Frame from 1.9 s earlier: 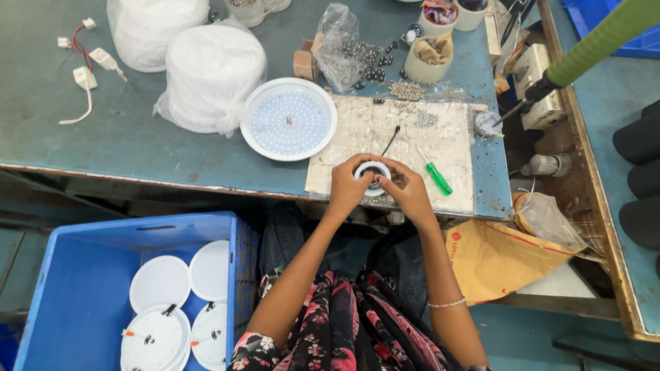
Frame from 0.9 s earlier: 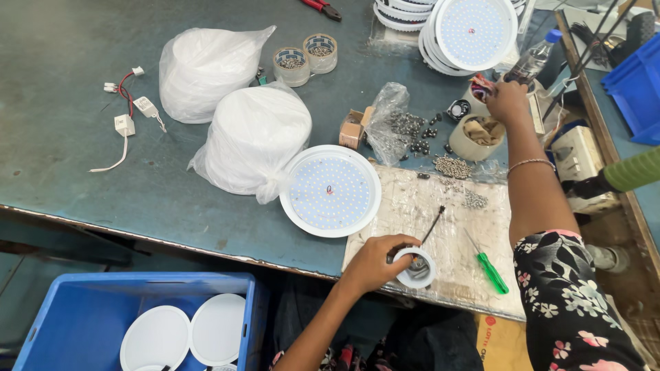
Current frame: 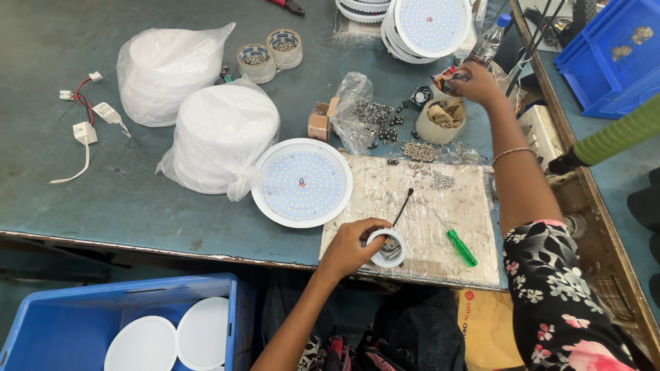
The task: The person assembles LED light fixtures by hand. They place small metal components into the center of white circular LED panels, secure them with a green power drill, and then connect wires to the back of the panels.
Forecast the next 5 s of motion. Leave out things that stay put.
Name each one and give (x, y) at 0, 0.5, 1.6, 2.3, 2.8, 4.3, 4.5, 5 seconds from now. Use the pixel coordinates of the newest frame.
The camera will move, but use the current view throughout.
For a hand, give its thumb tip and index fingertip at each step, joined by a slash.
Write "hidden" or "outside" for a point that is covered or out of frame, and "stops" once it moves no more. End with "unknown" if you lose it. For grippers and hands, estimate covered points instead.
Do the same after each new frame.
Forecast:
white ribbed lamp housing with black cable: (386, 248) (388, 244) (396, 241) (413, 277) (441, 343) (417, 310) (413, 308) (410, 307)
small black and chrome reflector: (421, 97) (416, 79) (443, 238) (429, 245) (444, 264) stops
red multicoloured cloth rag: (449, 78) (464, 87) stops
left hand: (383, 238)/(389, 225) (385, 235)/(388, 220) (395, 257)/(393, 221) (415, 292)/(410, 254) (449, 370)/(457, 323) (403, 310)/(422, 278) (401, 301)/(416, 276) (402, 301)/(413, 277)
right hand: (452, 87)/(458, 70) (421, 68)/(421, 68) (446, 240)/(442, 219) (435, 253)/(426, 236) (449, 297)/(428, 273) (427, 307)/(425, 278) (424, 302)/(420, 277) (421, 301)/(420, 275)

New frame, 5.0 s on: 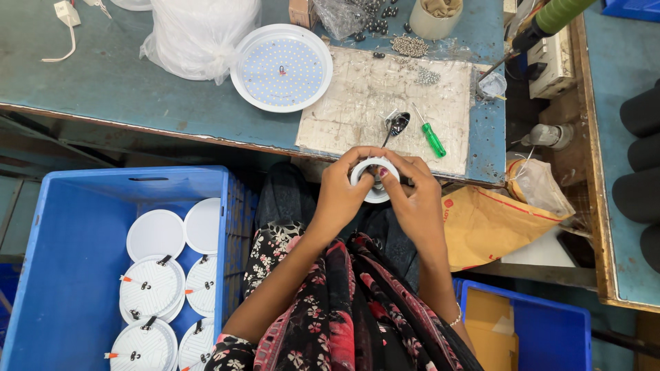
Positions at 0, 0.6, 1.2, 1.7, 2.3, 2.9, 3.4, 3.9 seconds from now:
white ribbed lamp housing with black cable: (374, 179) (364, 180) (373, 180) (365, 145) (364, 132) (362, 126) (371, 120) (380, 130)
green power screwdriver: (562, 12) (562, 12) (562, 12) (562, 12) (562, 12) outside outside outside
small black and chrome reflector: (398, 123) (398, 123) (398, 123) (398, 123) (396, 56) (389, 49) stops
small black cable clamp: hidden hidden hidden hidden (370, 124) (368, 118) (372, 114) (386, 121)
left hand: (367, 175)/(379, 152) (366, 171)/(368, 158) (366, 206)/(366, 141) (369, 153)/(338, 101) (370, 145)/(331, 88) (385, 146)/(346, 105) (387, 136)/(354, 90) (391, 145)/(369, 91)
right hand: (384, 173)/(386, 151) (366, 179)/(375, 151) (381, 199)/(389, 162) (383, 158)/(379, 125) (387, 66)/(393, 40) outside (611, 13)/(525, 12) (554, 12)/(468, 5)

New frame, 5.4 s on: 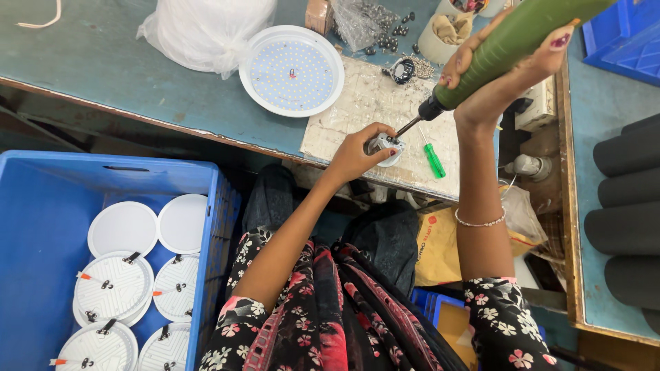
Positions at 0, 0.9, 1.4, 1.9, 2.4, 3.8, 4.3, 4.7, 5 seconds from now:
white ribbed lamp housing with black cable: (386, 148) (384, 149) (384, 151) (385, 154) (387, 161) (392, 158) (389, 159) (402, 167) (402, 168)
green power screwdriver: (500, 49) (473, 50) (473, 49) (473, 48) (565, 65) (532, 59) (543, 66) hidden hidden
small black cable clamp: (392, 139) (391, 138) (391, 142) (391, 144) hidden hidden (395, 139) (409, 140) (419, 156)
left hand: (393, 154)/(392, 138) (392, 153)/(389, 133) (392, 156)/(390, 137) (389, 147)/(391, 136) (387, 149)/(389, 144) (391, 147)/(393, 140) (386, 141)/(386, 133) (401, 145)/(404, 134) (413, 157)/(417, 145)
right hand: (562, 62)/(482, 39) (535, 55)/(458, 40) (532, 40)/(459, 30) (534, 23)/(465, 18) (651, 42)/(566, 30) (563, 71)/(483, 53) (613, 55)/(530, 43) unknown

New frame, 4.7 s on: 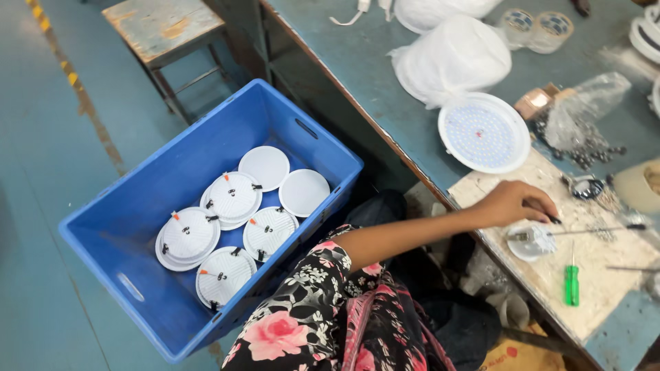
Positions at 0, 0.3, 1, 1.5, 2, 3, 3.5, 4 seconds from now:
white ribbed lamp housing with black cable: (530, 240) (532, 240) (531, 243) (545, 240) (525, 211) (535, 263) (534, 263) (537, 268)
small black cable clamp: (555, 220) (563, 234) (562, 243) (565, 256) (593, 271) (598, 274) stops
left hand: (542, 221)/(552, 213) (552, 235)/(563, 226) (553, 242)/(554, 234) (545, 245)/(555, 225) (530, 202)/(536, 199) (546, 255)/(558, 239) (540, 259)/(547, 254) (543, 265)/(554, 260)

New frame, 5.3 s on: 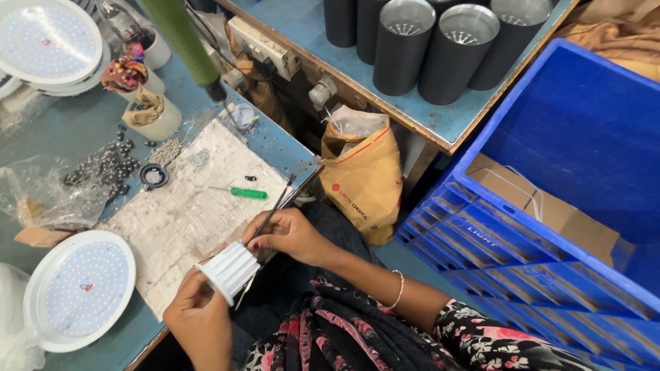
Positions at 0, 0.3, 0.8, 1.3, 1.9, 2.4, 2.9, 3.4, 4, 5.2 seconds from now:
white ribbed lamp housing with black cable: (229, 272) (234, 270) (230, 285) (227, 277) (250, 256) (256, 257) (268, 253) (268, 264) (293, 262) (245, 269)
left hand: (227, 274)/(219, 258) (231, 276)/(225, 262) (235, 283)/(227, 264) (227, 277)/(222, 270) (241, 263)/(235, 259) (270, 268)/(210, 249) (280, 269)/(225, 256) (275, 303)/(194, 258) (305, 290)/(245, 279) (239, 276)/(226, 250)
right hand: (254, 244)/(246, 239) (251, 243)/(250, 246) (257, 262)/(256, 261) (249, 256)/(238, 246) (272, 240)/(252, 227) (278, 230)/(264, 230) (289, 242)/(271, 222) (292, 236)/(271, 219) (308, 241)/(286, 223) (262, 289)/(246, 233)

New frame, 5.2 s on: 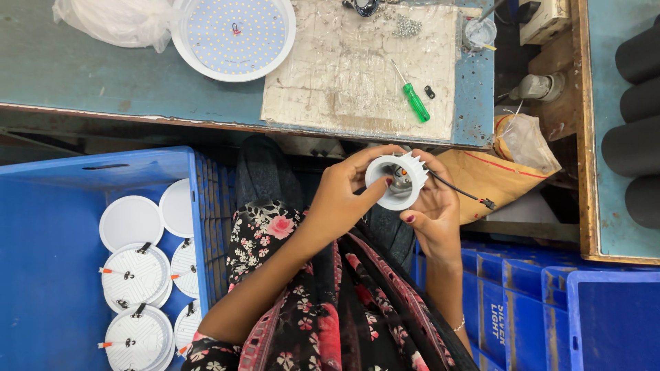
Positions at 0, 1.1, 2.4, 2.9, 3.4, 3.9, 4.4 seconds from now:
white ribbed lamp housing with black cable: (396, 180) (391, 174) (392, 175) (398, 180) (398, 181) (372, 156) (351, 112)
left hand: (388, 181)/(397, 148) (384, 163)/(389, 144) (385, 163)/(376, 156) (387, 169)/(377, 166) (386, 170)/(375, 168) (355, 169)/(362, 130) (359, 130)/(360, 86)
right hand: (404, 215)/(418, 151) (398, 203)/(408, 148) (423, 173)/(412, 155) (411, 168)/(408, 162) (413, 169)/(407, 161) (398, 145)/(398, 139) (369, 104)/(369, 95)

